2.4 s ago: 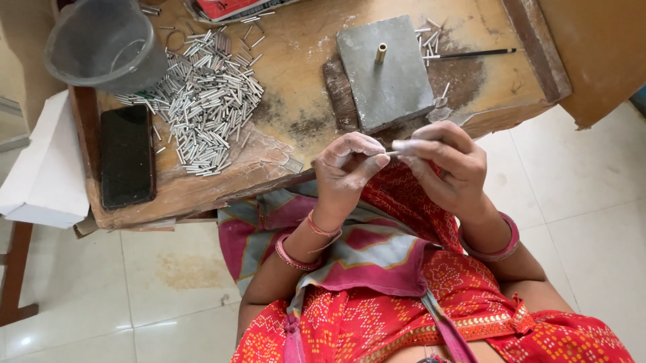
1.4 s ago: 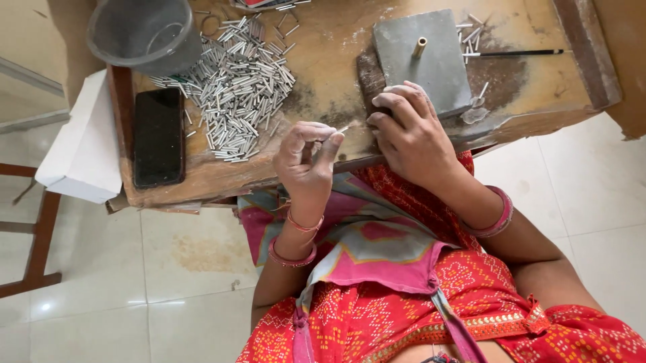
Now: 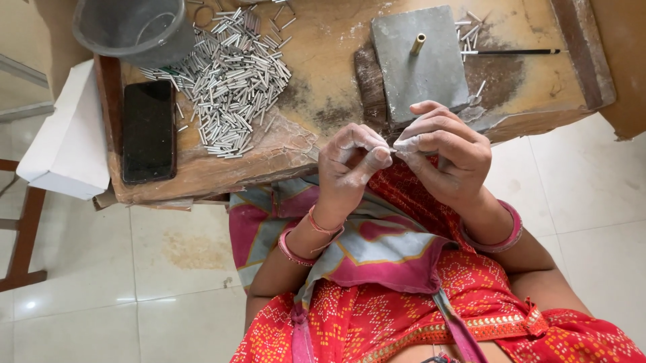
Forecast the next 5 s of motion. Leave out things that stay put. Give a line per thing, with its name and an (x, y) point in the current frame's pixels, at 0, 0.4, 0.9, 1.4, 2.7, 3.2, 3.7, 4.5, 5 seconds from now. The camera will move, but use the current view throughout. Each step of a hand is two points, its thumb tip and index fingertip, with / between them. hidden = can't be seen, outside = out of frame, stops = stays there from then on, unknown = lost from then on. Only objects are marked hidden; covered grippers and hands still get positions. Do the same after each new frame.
small white tube: (393, 150) (394, 140) (472, 75) (489, 42) stops
small white tube: hidden hidden hidden hidden hidden hidden hidden (408, 150) (419, 158)
left hand: (385, 150)/(378, 151) (390, 143)/(381, 150) (376, 127)/(360, 89) (368, 134)/(362, 91) (392, 147)/(387, 146) (284, 121)/(282, 116) (378, 135)/(385, 129) (406, 163)/(413, 155) (409, 164)/(403, 161)
right hand: (399, 149)/(407, 145) (398, 143)/(402, 137) (498, 68)/(503, 64) (384, 113)/(381, 102) (398, 159)/(404, 136) (410, 144)/(416, 138) (412, 140)/(414, 137) (424, 165)/(423, 157) (433, 159)/(432, 156)

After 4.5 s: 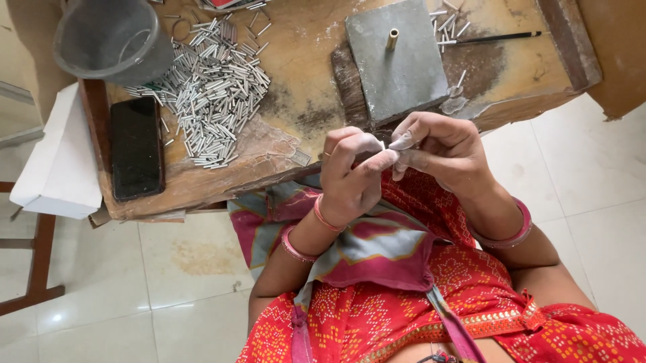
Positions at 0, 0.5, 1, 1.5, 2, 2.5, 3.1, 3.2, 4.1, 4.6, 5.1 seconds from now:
small white tube: (384, 145) (398, 152) (394, 144) (395, 150) (397, 151) (392, 137) (445, 59) stops
left hand: (386, 157)/(390, 149) (390, 158)/(383, 155) (390, 150)/(382, 147) (391, 153)/(386, 152) (395, 156)/(388, 154) (393, 143)/(384, 146) (351, 130)/(332, 82) (350, 131)/(332, 81) (348, 108)/(348, 91) (373, 137)/(370, 136) (293, 113)/(294, 111)
right hand: (406, 159)/(404, 151) (414, 151)/(412, 149) (404, 147)/(408, 133) (410, 151)/(416, 142) (408, 152)/(417, 144) (402, 131)/(407, 129) (407, 87)/(406, 87) (374, 98)/(374, 91) (378, 101)/(377, 91) (382, 151)/(382, 132) (388, 140)/(394, 134)

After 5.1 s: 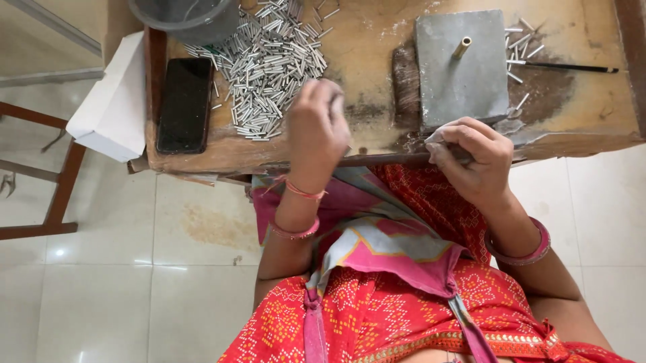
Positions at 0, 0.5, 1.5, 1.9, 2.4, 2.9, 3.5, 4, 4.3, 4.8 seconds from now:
small white tube: hidden hidden (436, 140) (443, 149) (443, 147) (444, 146) (447, 147) (449, 147) (451, 153) (446, 146)
left hand: (342, 99)/(343, 98) (366, 115)/(369, 109) (436, 154)/(445, 146) (437, 153)/(429, 149) (438, 152)/(431, 146) (438, 151)/(431, 146) (438, 144)/(432, 144) (439, 145)/(433, 150) (448, 151)/(435, 151) (437, 151)/(433, 159)
right hand: (432, 142)/(439, 137) (436, 139)/(443, 136) (457, 157)/(457, 149) (468, 153)/(467, 148) (461, 149)/(464, 147) (454, 155)/(462, 135) (462, 149)/(464, 139) (466, 147)/(476, 136) (462, 152)/(476, 146) (465, 138)/(470, 136)

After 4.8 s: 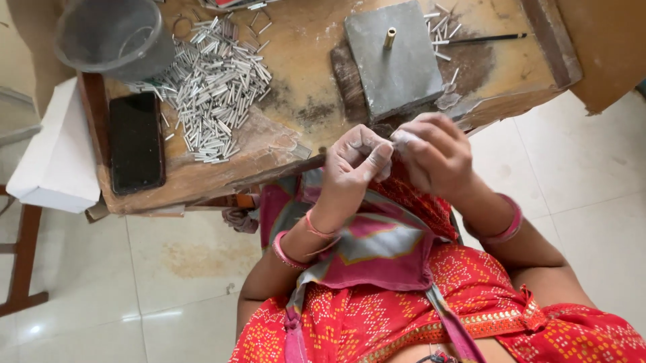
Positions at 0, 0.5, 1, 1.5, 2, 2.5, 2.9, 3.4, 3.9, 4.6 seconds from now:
small white tube: (394, 143) (486, 89) stops
left hand: (384, 150)/(382, 158) (265, 277)/(259, 270) (253, 191)/(248, 191) (269, 210)/(259, 214) (327, 164)/(337, 163) (331, 120)/(344, 89) (350, 116)/(351, 102) (354, 121)/(352, 109) (332, 124)/(329, 116) (375, 159)/(375, 157)
right hand: (407, 134)/(409, 132) (472, 187)/(473, 182) (424, 215)/(427, 225) (437, 166)/(446, 173) (444, 154)/(445, 145) (363, 123)/(360, 112) (365, 110)/(364, 104) (381, 132)/(384, 124) (376, 160)/(374, 152) (388, 166)/(382, 159)

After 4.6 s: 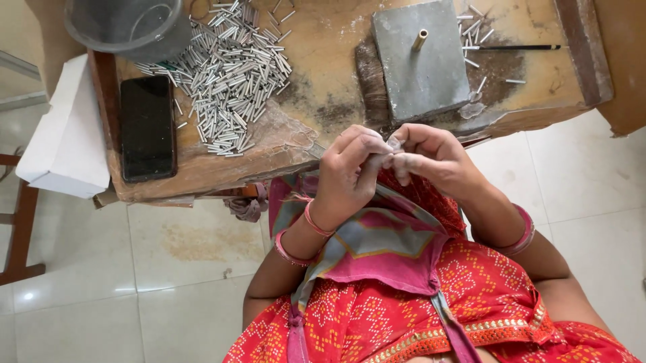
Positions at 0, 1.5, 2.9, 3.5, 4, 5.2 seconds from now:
small white tube: hidden hidden (403, 151) (405, 156) (408, 157) (434, 109)
left hand: (386, 153)/(387, 150) (386, 150)/(389, 141) (395, 160)/(387, 159) (392, 158)/(388, 159) (395, 163)/(386, 161) (388, 143)/(375, 131)
right hand: (398, 160)/(392, 152) (410, 140)/(405, 144) (412, 158)/(413, 153) (410, 157)/(407, 145) (409, 158)/(416, 152) (435, 109)/(435, 110)

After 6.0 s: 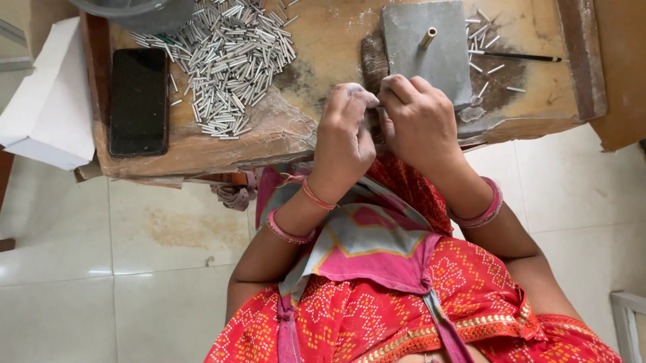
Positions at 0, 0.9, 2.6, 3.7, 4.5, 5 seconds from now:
left hand: (358, 121)/(373, 93) (386, 128)/(392, 95) (332, 120)/(327, 118) (255, 111)/(249, 107) (397, 144)/(401, 138) (397, 161)/(405, 149)
right hand: (383, 110)/(382, 97) (415, 119)/(416, 111) unknown

